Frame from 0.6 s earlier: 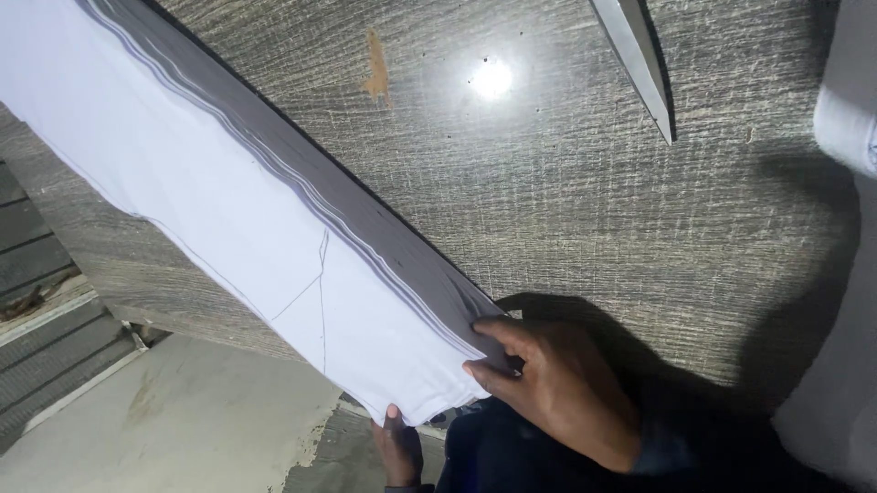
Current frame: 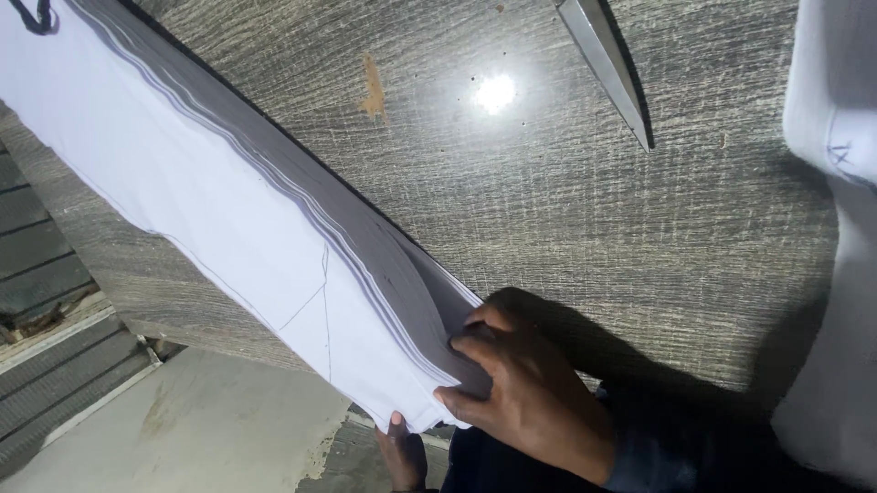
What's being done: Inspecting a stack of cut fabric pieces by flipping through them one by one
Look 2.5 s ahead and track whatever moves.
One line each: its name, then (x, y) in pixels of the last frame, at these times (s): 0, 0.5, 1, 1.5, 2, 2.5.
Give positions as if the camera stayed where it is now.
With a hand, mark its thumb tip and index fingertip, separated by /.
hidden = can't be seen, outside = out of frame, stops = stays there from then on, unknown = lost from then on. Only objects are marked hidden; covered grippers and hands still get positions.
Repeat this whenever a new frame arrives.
left hand: (396, 415)/(392, 392) (394, 413)/(393, 400) (397, 415)/(403, 397) (402, 418)/(427, 413) (401, 416)/(430, 408) (400, 412)/(406, 400)
right hand: (440, 396)/(455, 349) (440, 397)/(482, 378) (474, 384)/(480, 371) (483, 391)/(515, 343) (485, 393)/(492, 349) (478, 358)/(501, 361)

